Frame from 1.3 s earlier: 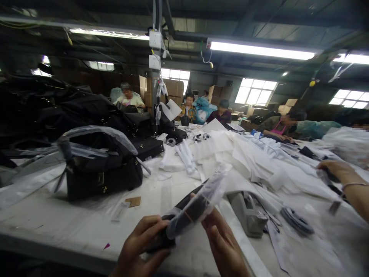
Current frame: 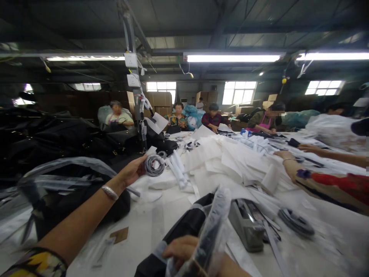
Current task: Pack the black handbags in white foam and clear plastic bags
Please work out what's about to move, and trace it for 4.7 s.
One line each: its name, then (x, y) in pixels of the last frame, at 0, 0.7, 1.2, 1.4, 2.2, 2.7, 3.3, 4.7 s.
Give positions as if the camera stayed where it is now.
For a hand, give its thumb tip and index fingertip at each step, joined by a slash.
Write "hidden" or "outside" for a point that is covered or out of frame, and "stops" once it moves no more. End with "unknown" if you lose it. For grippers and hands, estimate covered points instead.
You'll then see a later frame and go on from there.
black handbag with protective wrapping: (182, 242) outside outside outside outside outside outside outside
coiled strap in clear plastic: (155, 165) (172, 185) (171, 205) (174, 205) (184, 207) (176, 200) (164, 201) (171, 203)
left hand: (148, 155)/(152, 160) outside (172, 207)/(175, 202) (174, 205)/(178, 202) (189, 216)/(175, 202) (182, 207)/(169, 191) (163, 211)/(155, 195) (169, 225)/(165, 203)
right hand: (173, 276)/(164, 247) (180, 182)/(181, 187) (175, 187)/(174, 192) (184, 195)/(181, 199) (187, 198)/(183, 203) (245, 214)/(245, 215) (269, 248)/(278, 249) (170, 213)/(169, 222)

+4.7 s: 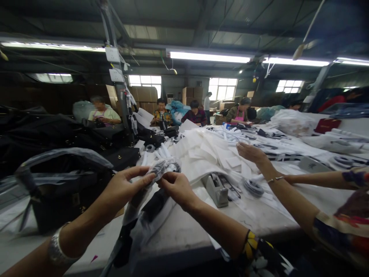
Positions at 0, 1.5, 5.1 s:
left hand: (157, 176)/(154, 171) (159, 176)/(157, 161) unknown
right hand: (158, 176)/(158, 185) (166, 172)/(161, 179) (223, 179)/(223, 182)

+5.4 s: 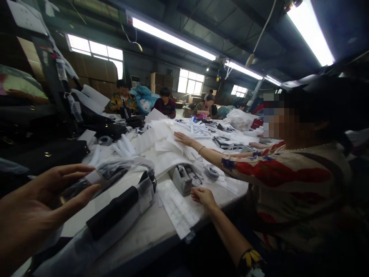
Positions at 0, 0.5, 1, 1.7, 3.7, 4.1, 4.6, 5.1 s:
black handbag with protective wrapping: hidden (83, 241) (80, 244) (83, 245) (105, 224) (102, 225) (117, 234) (104, 238)
coiled strap in clear plastic: hidden (106, 175) (112, 176) (112, 176) (129, 190) (158, 194) (162, 200) (161, 205)
brown hang tag with string: hidden hidden hidden hidden (29, 240) (29, 240) (29, 240) (36, 239)
right hand: (190, 188)/(192, 192) (116, 194)/(115, 198) (101, 185)/(108, 199) (104, 186)/(97, 193) (136, 208)/(149, 192) (131, 202)/(123, 203) (146, 232)/(151, 233) outside

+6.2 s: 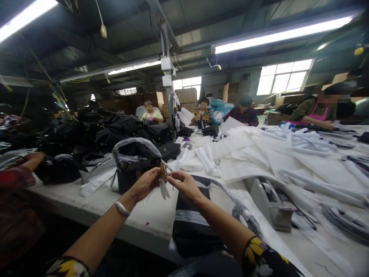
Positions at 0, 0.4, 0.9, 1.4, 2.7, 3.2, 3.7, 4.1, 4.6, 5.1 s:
coiled strap in clear plastic: (243, 215) (243, 215) (243, 215) hidden (248, 231) (252, 228) (249, 226) (250, 229) (250, 229) (251, 226)
brown hang tag with string: (163, 174) (172, 181) (200, 187) (232, 209) (254, 275) (261, 275) (250, 266) (243, 265) (247, 256) (244, 242)
left hand: (160, 169)/(164, 174) (165, 176)/(166, 174) (195, 174)/(195, 160) (235, 184)/(237, 188) (243, 249)/(235, 243) (236, 229)/(237, 231) (241, 244)/(245, 233) (244, 252)/(245, 243) (229, 246)/(231, 239) (238, 237)/(241, 219)
right hand: (167, 180)/(168, 177) (189, 157)/(189, 162) (189, 164)/(188, 166) (225, 204)/(222, 175) (241, 247)/(235, 250) outside/(252, 261) outside/(239, 265) (243, 274)/(235, 269) (245, 258)/(238, 255) (243, 251)/(242, 232)

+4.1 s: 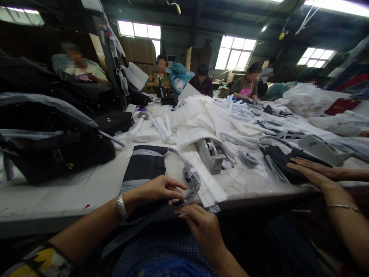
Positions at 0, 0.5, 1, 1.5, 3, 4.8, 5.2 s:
brown hang tag with string: (182, 208) (185, 200) (184, 192) (180, 189) hidden hidden hidden
left hand: (184, 197)/(188, 190) (173, 197)/(177, 191) (181, 188)/(186, 174) (181, 206)/(200, 200) (153, 221)/(163, 205) (147, 137)/(148, 134) (43, 98)/(30, 92)
right hand: (183, 212)/(177, 211) (187, 201)/(182, 200) (186, 196)/(187, 183) (185, 196)/(179, 182) (183, 196)/(178, 192) unknown

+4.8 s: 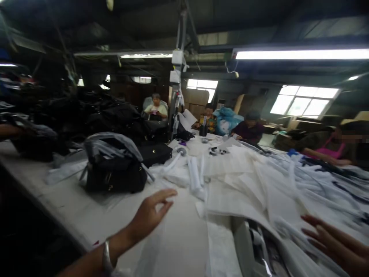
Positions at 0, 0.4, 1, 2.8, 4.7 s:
black handbag with gold clasp: (114, 171) (113, 172) (147, 199) outside hidden
left hand: (173, 200)/(177, 192) (121, 139)/(118, 133) (136, 124)/(143, 128) unknown

